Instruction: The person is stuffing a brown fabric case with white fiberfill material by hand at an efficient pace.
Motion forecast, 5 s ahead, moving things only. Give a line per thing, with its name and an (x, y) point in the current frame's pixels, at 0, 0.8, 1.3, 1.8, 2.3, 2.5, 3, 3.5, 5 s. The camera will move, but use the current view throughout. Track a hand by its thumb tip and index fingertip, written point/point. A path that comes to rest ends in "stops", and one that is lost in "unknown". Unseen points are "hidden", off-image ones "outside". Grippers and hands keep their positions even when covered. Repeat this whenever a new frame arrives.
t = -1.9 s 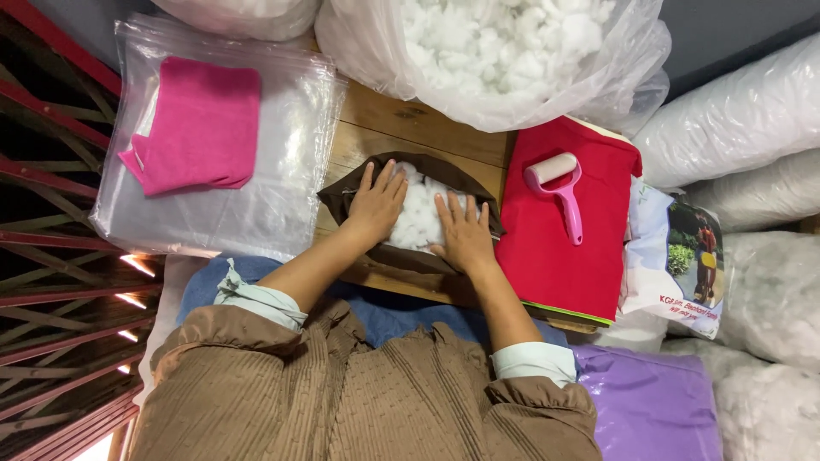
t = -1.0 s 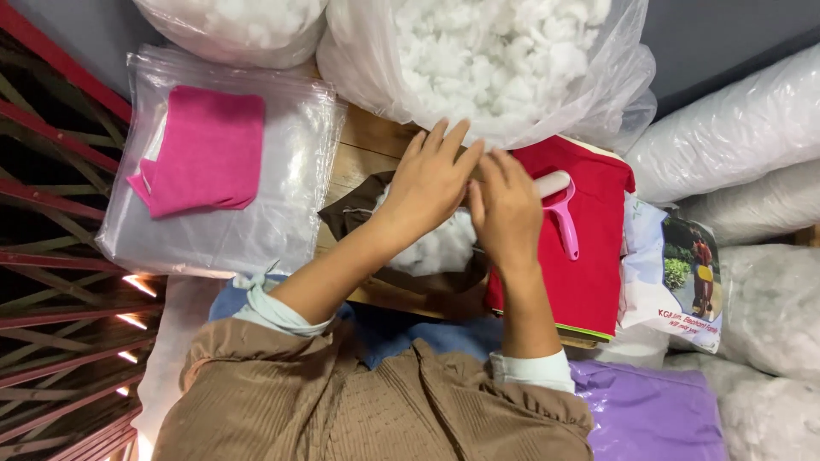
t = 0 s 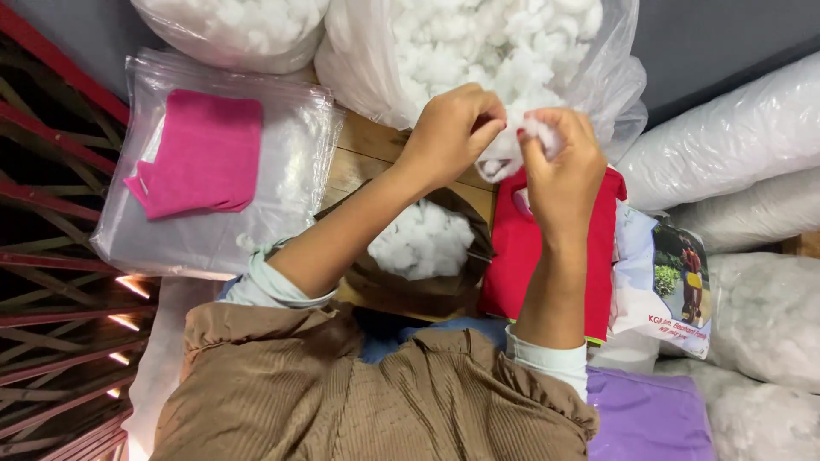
left hand: (498, 123)/(497, 129) (408, 223)/(413, 212) (393, 220)/(399, 199) (426, 220)/(428, 192) (407, 245)/(409, 236) (411, 215)/(414, 207) (418, 212)/(414, 214) (414, 219)/(415, 200) (401, 250)/(410, 203)
right hand: (530, 134)/(529, 119) (425, 221)/(423, 213) (414, 234)/(417, 202) (445, 208)/(447, 196) (435, 237)/(439, 225) (427, 241)/(429, 231) (443, 245)/(449, 231) (440, 206)/(447, 200) (422, 259)/(427, 205)

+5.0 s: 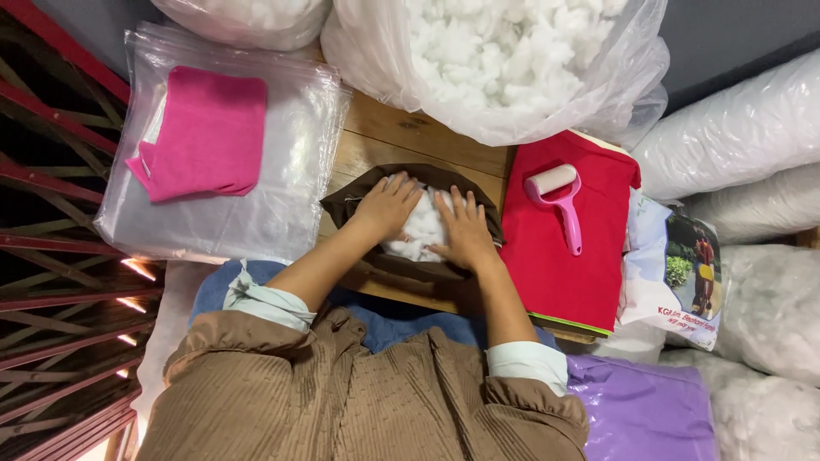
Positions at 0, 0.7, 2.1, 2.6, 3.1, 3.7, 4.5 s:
left hand: (409, 239)/(419, 191) (426, 247)/(426, 196) unknown

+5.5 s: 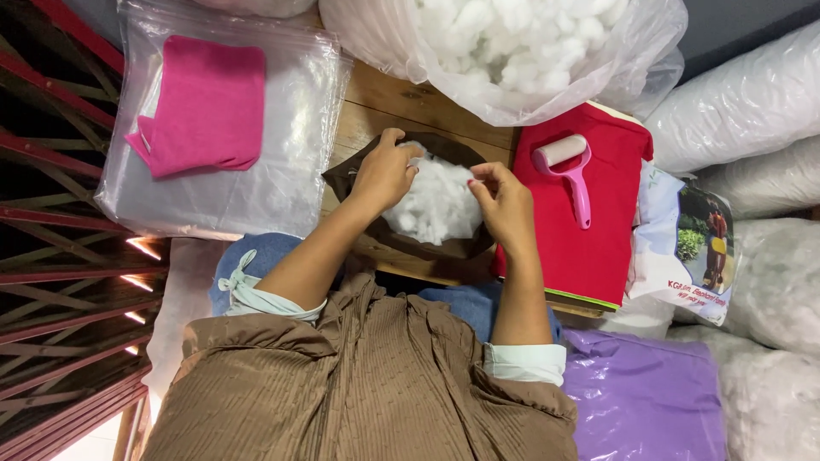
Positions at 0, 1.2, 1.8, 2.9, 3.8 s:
left hand: (411, 171)/(417, 159) (411, 169)/(409, 173) (416, 174)/(416, 167) (419, 190)/(411, 163) (426, 228)/(428, 173)
right hand: (472, 184)/(474, 171) (461, 192)/(461, 170) (431, 197)/(425, 185) (455, 187)/(450, 170) (452, 197)/(449, 166)

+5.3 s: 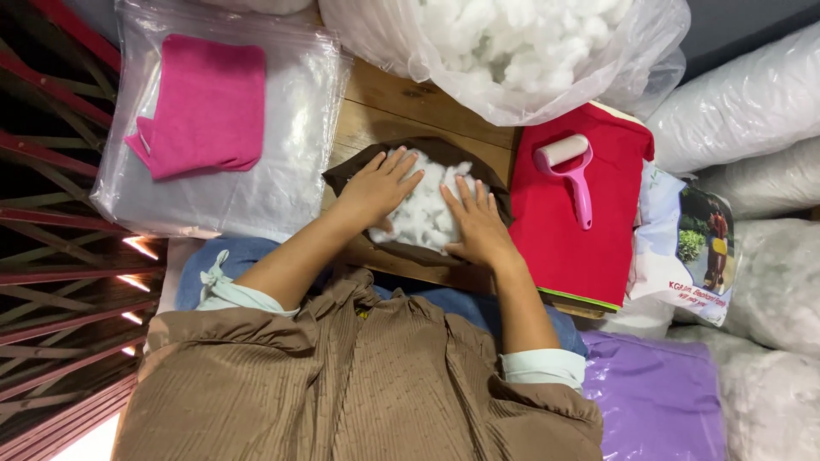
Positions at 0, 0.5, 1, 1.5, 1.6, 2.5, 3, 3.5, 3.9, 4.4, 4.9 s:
white fiberfill stuffing: (425, 202) (425, 194) (430, 201) (446, 215) (446, 215) (437, 204) (429, 195) (434, 198) (436, 199) (432, 197) (429, 199)
left hand: (387, 232)/(419, 174) (391, 210)/(411, 178) (429, 242)/(433, 179) (486, 155)/(501, 107) (496, 119)/(509, 78) (428, 193)/(436, 186) (413, 205)/(417, 190) (403, 187)/(408, 153) (428, 208)/(428, 185) (399, 183)/(391, 176) (422, 170)/(423, 157)
right hand: (448, 252)/(443, 187) (443, 245)/(429, 197) (424, 213)/(440, 171) (505, 145)/(532, 109) (518, 122)/(548, 81) (449, 200)/(450, 190) (436, 204)/(426, 176) (473, 193)/(476, 157) (446, 207)/(449, 170) (474, 206)/(476, 198) (459, 185)/(465, 172)

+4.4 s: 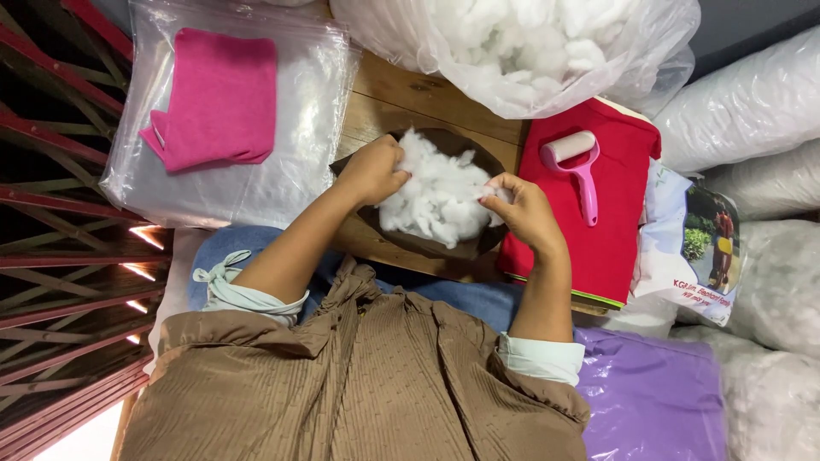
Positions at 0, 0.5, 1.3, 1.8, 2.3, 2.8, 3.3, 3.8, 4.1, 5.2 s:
left hand: (405, 179)/(397, 172) (428, 165)/(430, 152) (399, 211)/(411, 180) (407, 224)/(420, 177) (431, 221)/(428, 158) (415, 233)/(431, 166) (430, 220)/(429, 157) (398, 237)/(430, 165) (392, 196)/(423, 167) (446, 197)/(454, 146)
right hand: (480, 202)/(482, 194) (465, 181)/(471, 168) (423, 216)/(432, 169) (426, 209)/(428, 169) (440, 189)/(452, 161) (439, 233)/(444, 176) (444, 195)/(453, 164) (410, 231)/(430, 176) (438, 235)/(429, 184) (458, 192)/(461, 156)

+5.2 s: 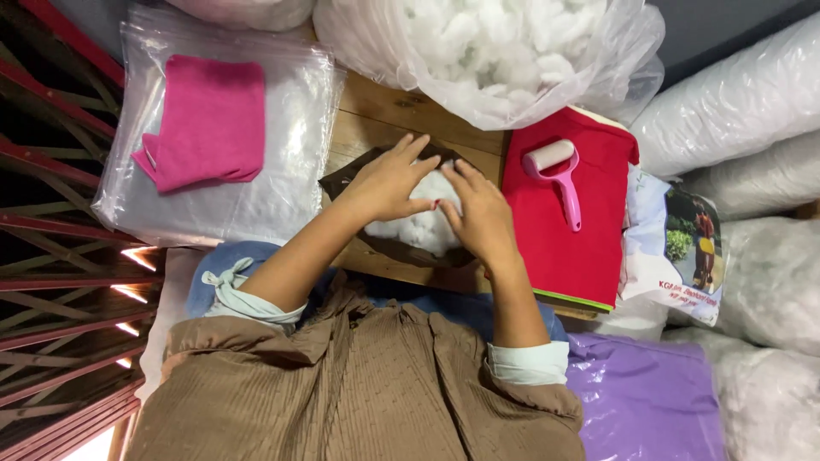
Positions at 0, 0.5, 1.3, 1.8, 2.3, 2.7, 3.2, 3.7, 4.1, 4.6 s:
white fiberfill stuffing: (425, 211) (425, 211) (423, 204) (422, 198) (423, 199) (414, 199) (407, 192) (413, 197) (420, 200) (426, 196)
right hand: (442, 200)/(444, 166) (532, 20)/(523, 26) (451, 211)/(447, 194) (435, 206)/(429, 187) (461, 197)/(448, 177) (408, 212)/(414, 182) (393, 217)/(420, 167) (403, 238)/(421, 178) (417, 230)/(431, 179) (418, 241)/(434, 185)

